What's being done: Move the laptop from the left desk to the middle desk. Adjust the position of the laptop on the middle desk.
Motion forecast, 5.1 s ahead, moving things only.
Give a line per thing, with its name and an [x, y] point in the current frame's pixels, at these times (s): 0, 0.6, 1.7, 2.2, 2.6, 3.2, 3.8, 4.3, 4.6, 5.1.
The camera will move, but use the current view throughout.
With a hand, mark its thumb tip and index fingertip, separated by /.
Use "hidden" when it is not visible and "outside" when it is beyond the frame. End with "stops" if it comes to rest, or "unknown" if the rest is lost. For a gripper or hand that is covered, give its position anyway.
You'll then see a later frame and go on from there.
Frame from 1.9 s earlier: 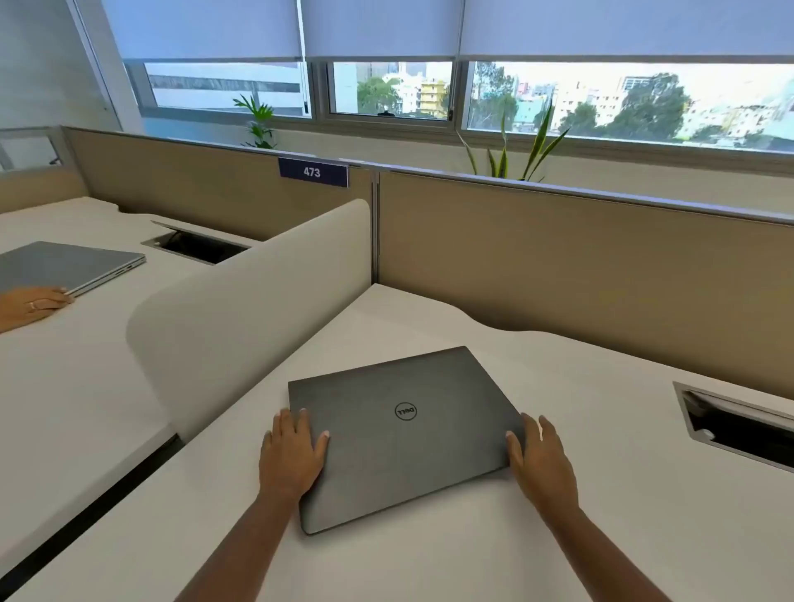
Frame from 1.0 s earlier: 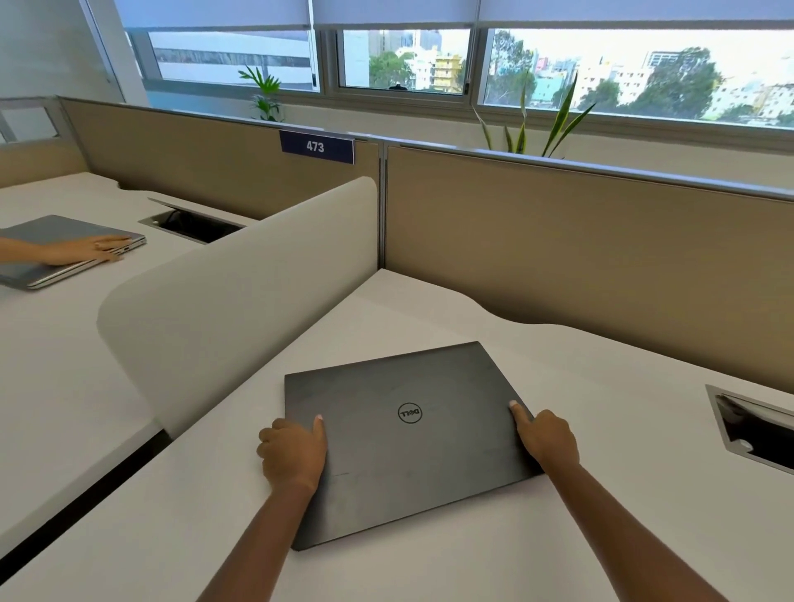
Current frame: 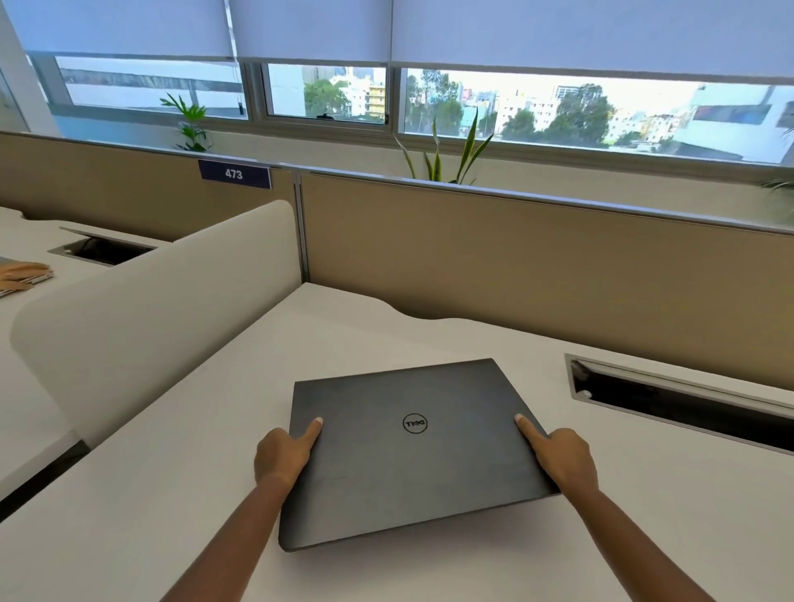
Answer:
dark gray Dell laptop: [413, 441] [611, 510] [727, 546] [718, 548] [719, 552] [745, 565] [752, 570] [754, 569] [746, 557] [740, 554]
left hand: [318, 416]/[298, 453] [485, 456]/[474, 488] [580, 477]/[578, 507] [580, 485]/[551, 505] [584, 506]/[571, 521] [607, 583]/[577, 544] outside/[579, 535] outside/[574, 533] [642, 601]/[558, 528] outside/[552, 536]
right hand: [521, 416]/[550, 456] [742, 504]/outside outside outside outside outside outside outside outside outside

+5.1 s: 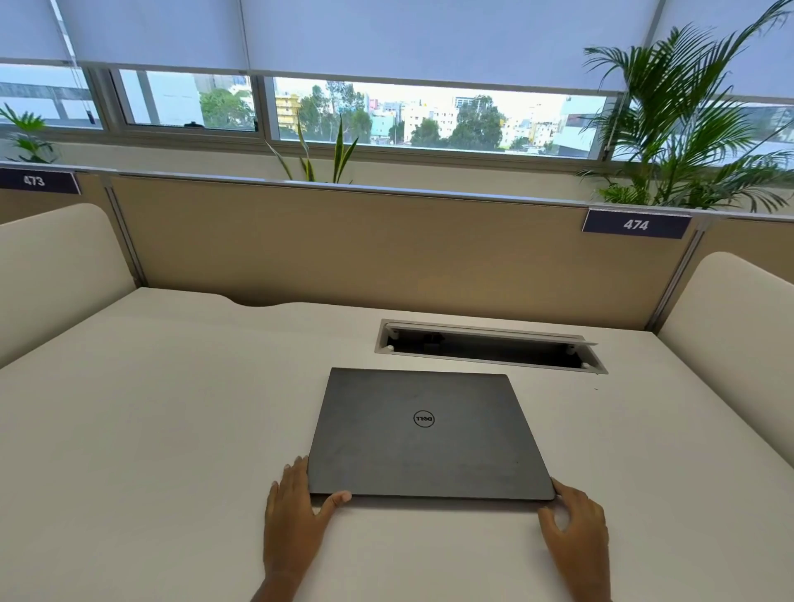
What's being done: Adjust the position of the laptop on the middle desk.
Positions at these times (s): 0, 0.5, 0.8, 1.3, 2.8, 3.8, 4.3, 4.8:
left hand: [345, 487]/[302, 453] [340, 480]/[303, 447] [339, 479]/[308, 444] [334, 485]/[307, 450] [324, 482]/[299, 453] stops
right hand: [543, 518]/[547, 486] [544, 518]/[548, 495] [543, 526]/[543, 490] [531, 527]/[545, 490] [520, 515]/[542, 490] [533, 522]/[539, 503] [536, 522]/[539, 502] [539, 527]/[541, 509]

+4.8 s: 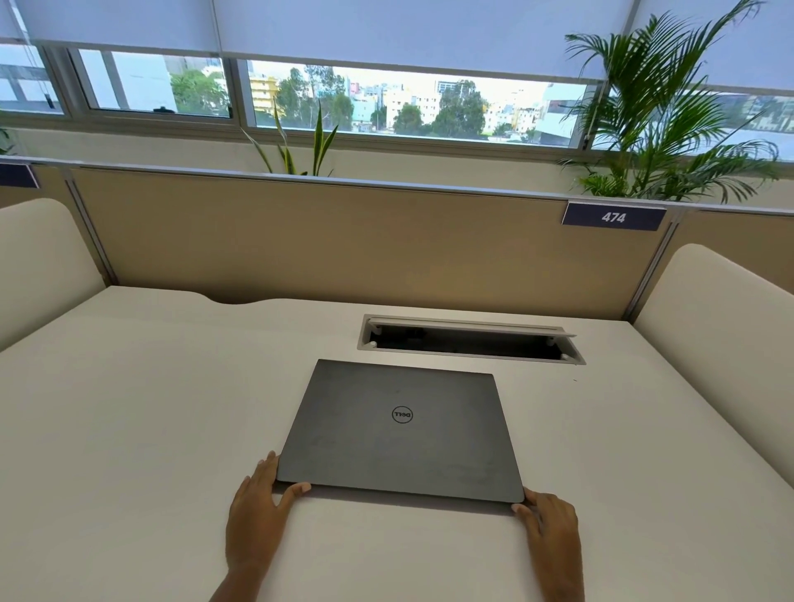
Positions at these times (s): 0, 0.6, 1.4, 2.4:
left hand: [303, 481]/[272, 453] [303, 485]/[277, 456] [316, 483]/[290, 482] [391, 479]/[364, 441]
right hand: [521, 520]/[523, 502] [523, 512]/[523, 494] [506, 514]/[528, 489] [401, 475]/[427, 446]

